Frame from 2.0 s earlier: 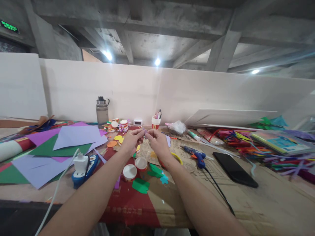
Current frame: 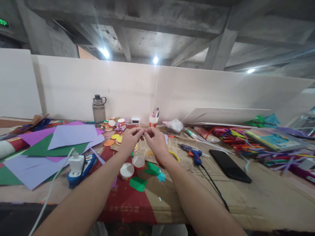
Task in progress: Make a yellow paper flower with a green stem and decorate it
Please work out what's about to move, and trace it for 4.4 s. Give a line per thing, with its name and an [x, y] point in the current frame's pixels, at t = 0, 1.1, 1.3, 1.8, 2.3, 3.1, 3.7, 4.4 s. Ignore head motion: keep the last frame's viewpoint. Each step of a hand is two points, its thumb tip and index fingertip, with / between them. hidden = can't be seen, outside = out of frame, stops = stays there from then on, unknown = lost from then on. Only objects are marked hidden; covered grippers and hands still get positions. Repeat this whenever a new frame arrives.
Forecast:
small purple paper strip: [144, 132] [142, 130] [143, 130] [142, 129] [143, 131] [146, 137] [145, 136] [135, 126]
scissors with red and yellow handles: [172, 155] [172, 155] [172, 155] [172, 155] [172, 155] [172, 155] [172, 155] [157, 154]
left hand: [144, 130]/[146, 131] [143, 128]/[144, 128] [143, 128]/[144, 128] [142, 127]/[141, 127] [141, 129]/[142, 126] [145, 138]/[147, 140] [143, 138]/[145, 142] [139, 129]/[139, 130]
right hand: [145, 132]/[145, 135] [142, 130]/[142, 130] [144, 130]/[142, 131] [145, 130]/[146, 132] [147, 132]/[147, 134] [147, 138]/[145, 139] [147, 137]/[146, 139] [157, 146]/[156, 146]

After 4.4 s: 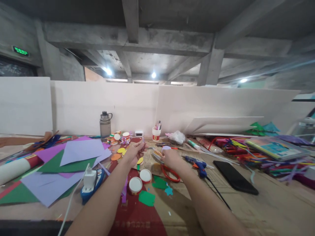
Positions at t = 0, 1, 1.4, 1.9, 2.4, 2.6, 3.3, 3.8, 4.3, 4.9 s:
small purple paper strip: [143, 140] [141, 143] [140, 141] [141, 141] [143, 141] [144, 142] [143, 142] [143, 142] [144, 143] [151, 148]
scissors with red and yellow handles: [165, 167] [163, 152] [161, 157] [161, 158] [161, 158] [161, 158] [159, 158] [159, 158] [164, 161] [174, 164]
left hand: [146, 143]/[146, 144] [143, 144]/[143, 145] [141, 142]/[142, 141] [143, 142]/[142, 142] [144, 143]/[143, 144] [146, 145]/[145, 146] [146, 145]/[144, 146] [146, 145]/[144, 146] [146, 145]/[145, 146] [152, 150]/[151, 153]
right hand: [163, 159]/[163, 159] [158, 152]/[155, 150] [155, 156]/[158, 159] [156, 156]/[158, 161] [155, 157]/[157, 161] [155, 156]/[157, 161] [154, 156]/[156, 161] [154, 156]/[156, 161] [159, 155]/[161, 159] [156, 151]/[153, 151]

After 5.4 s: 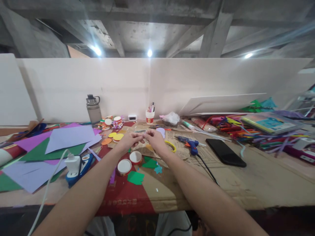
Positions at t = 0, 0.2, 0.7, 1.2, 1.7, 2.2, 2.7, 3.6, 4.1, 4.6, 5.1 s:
small purple paper strip: [144, 135] [144, 137] [143, 143] [143, 149] stops
left hand: [145, 137]/[144, 141] [139, 133]/[138, 137] [134, 128]/[133, 131] [132, 127]/[132, 130] [137, 127]/[137, 131] [129, 122]/[123, 132] [130, 128]/[125, 139] [155, 154]/[148, 161] [143, 137]/[137, 148] [118, 124]/[118, 132] [119, 125]/[119, 132]
right hand: [144, 133]/[146, 136] [146, 134]/[146, 138] [144, 145]/[144, 147] [145, 141]/[143, 140] [142, 140]/[139, 141] [141, 137]/[139, 139] [137, 143]/[136, 146] unknown

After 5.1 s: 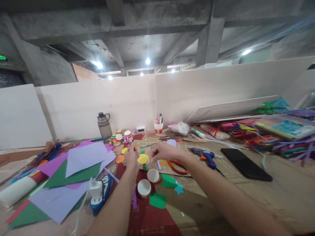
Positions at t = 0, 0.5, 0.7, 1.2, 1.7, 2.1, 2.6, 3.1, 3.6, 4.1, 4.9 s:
yellow paper flower with green stem: [143, 159] [143, 159] [143, 159] [144, 159] [145, 158] [146, 152] [148, 144] stops
left hand: [134, 142]/[134, 150] [136, 141]/[136, 149] [136, 142]/[136, 150] [142, 147]/[140, 150] [143, 153]/[140, 156] [145, 149]/[141, 148] [149, 145]/[146, 142] [149, 144]/[147, 141] [149, 144]/[148, 141] [147, 141]/[149, 143] [148, 143]/[148, 141]
right hand: [153, 162]/[152, 161] [148, 158]/[146, 155] [147, 160]/[146, 159] [150, 155]/[150, 154] [148, 163]/[147, 154] [150, 158]/[146, 146] [151, 148]/[149, 141] [151, 144]/[150, 142] [151, 144]/[151, 142] [153, 140]/[153, 141] [152, 143]/[151, 141]

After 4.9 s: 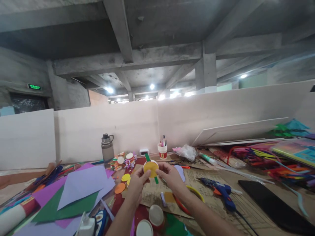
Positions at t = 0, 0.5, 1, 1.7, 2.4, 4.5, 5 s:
yellow paper flower with green stem: [151, 169] [146, 171] [151, 175] [154, 175] [148, 172] stops
blue hot glue gun: [221, 189] [221, 189] [221, 189] [221, 189] [221, 189] hidden [221, 206]
left hand: [151, 170]/[151, 167] [148, 167]/[146, 167] [149, 167]/[150, 167] [154, 171]/[154, 168] [149, 170]/[146, 167] [152, 178]/[153, 174] [151, 177]/[150, 173]
right hand: [155, 170]/[155, 168] [154, 170]/[156, 165] [154, 171]/[154, 169] [158, 168]/[156, 169] [160, 165]/[158, 169] unknown

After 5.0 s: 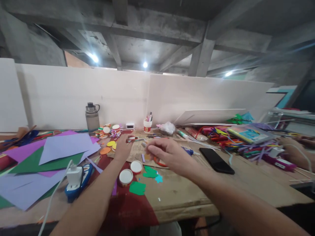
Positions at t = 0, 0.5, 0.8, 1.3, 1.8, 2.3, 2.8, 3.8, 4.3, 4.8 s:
blue hot glue gun: [188, 151] [188, 151] [188, 151] [184, 151] [186, 143] [163, 123] [160, 134] [157, 136] stops
right hand: [149, 148]/[147, 154] [134, 156]/[108, 180] [147, 150]/[143, 151] [185, 156]/[188, 152] [187, 149]/[189, 151] [159, 132]/[159, 132] [154, 141]/[153, 138] [154, 143]/[152, 139] stops

